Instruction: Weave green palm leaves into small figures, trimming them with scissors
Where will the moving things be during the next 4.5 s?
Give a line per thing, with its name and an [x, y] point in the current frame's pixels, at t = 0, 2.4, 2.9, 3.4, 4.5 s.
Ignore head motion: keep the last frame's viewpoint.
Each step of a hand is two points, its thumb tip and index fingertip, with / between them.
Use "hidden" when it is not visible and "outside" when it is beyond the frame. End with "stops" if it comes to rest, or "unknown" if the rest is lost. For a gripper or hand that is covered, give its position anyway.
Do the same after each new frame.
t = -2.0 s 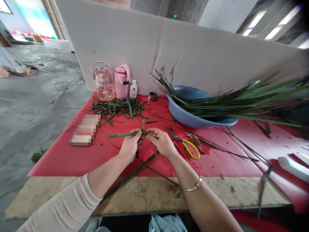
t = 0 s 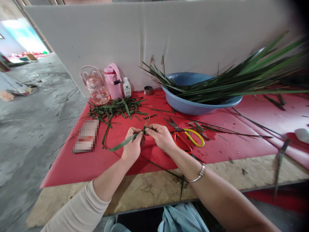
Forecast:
partly woven green palm leaf figure: [144, 130] [142, 131] [143, 131] [137, 132] [143, 131]

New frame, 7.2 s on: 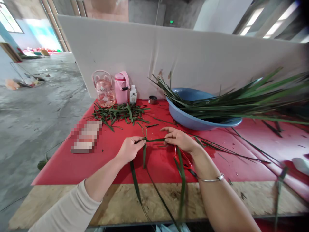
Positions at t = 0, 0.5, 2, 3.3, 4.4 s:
left hand: [147, 141]/[149, 142] [147, 141]/[148, 141] [151, 145]/[152, 142] [148, 139]/[144, 132] [146, 140]/[146, 134]
right hand: [164, 141]/[159, 133] [169, 132]/[160, 136] [152, 138]/[153, 142] [152, 138]/[149, 138] [148, 140]/[146, 134]

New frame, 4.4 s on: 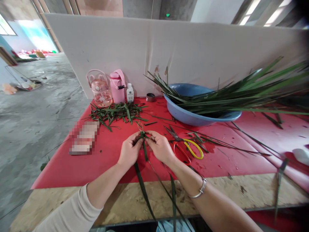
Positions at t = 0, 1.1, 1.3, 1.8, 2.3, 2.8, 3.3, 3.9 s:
right hand: [146, 139]/[144, 133] [146, 139]/[146, 140] [148, 139]/[145, 139] [146, 140]/[144, 143] [146, 138]/[144, 140] [148, 138]/[144, 141] [147, 138]/[144, 140] [145, 138]/[142, 139]

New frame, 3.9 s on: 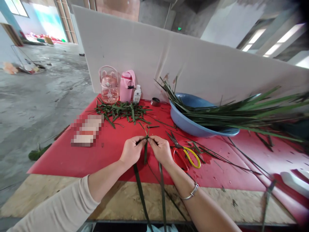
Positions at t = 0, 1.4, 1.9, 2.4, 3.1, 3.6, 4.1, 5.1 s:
partly woven green palm leaf figure: [147, 138] [147, 139] [149, 138] [148, 139] [148, 138] [148, 140] [139, 132] [149, 136]
left hand: [147, 139]/[149, 137] [148, 140]/[149, 138] [151, 140]/[153, 138] [151, 142]/[152, 141] [150, 139]/[151, 141] [148, 137]/[150, 139] [139, 130]/[139, 130] [150, 140]/[150, 140]
right hand: [149, 139]/[145, 140] [147, 141]/[148, 147] [149, 140]/[147, 142] [152, 141]/[149, 142] [147, 143]/[149, 143] [147, 144]/[148, 143] [162, 151]/[161, 154] [152, 136]/[153, 141]

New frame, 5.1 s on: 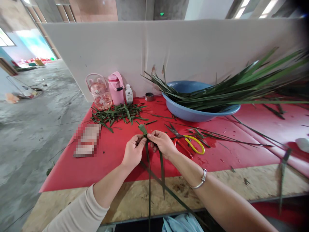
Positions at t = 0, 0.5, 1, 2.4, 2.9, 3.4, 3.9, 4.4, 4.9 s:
left hand: [146, 138]/[147, 138] [143, 134]/[142, 136] [146, 137]/[146, 138] [145, 138]/[147, 133] [147, 140]/[146, 134] [148, 141]/[149, 134] [145, 138]/[142, 129] [140, 134]/[139, 128] [141, 135]/[142, 132]
right hand: [148, 134]/[151, 138] [157, 127]/[154, 132] [153, 141]/[153, 151] [148, 135]/[149, 130] [148, 133]/[153, 136] [150, 134]/[153, 136] [149, 134]/[148, 134] [144, 146]/[143, 134] [144, 142]/[144, 137]

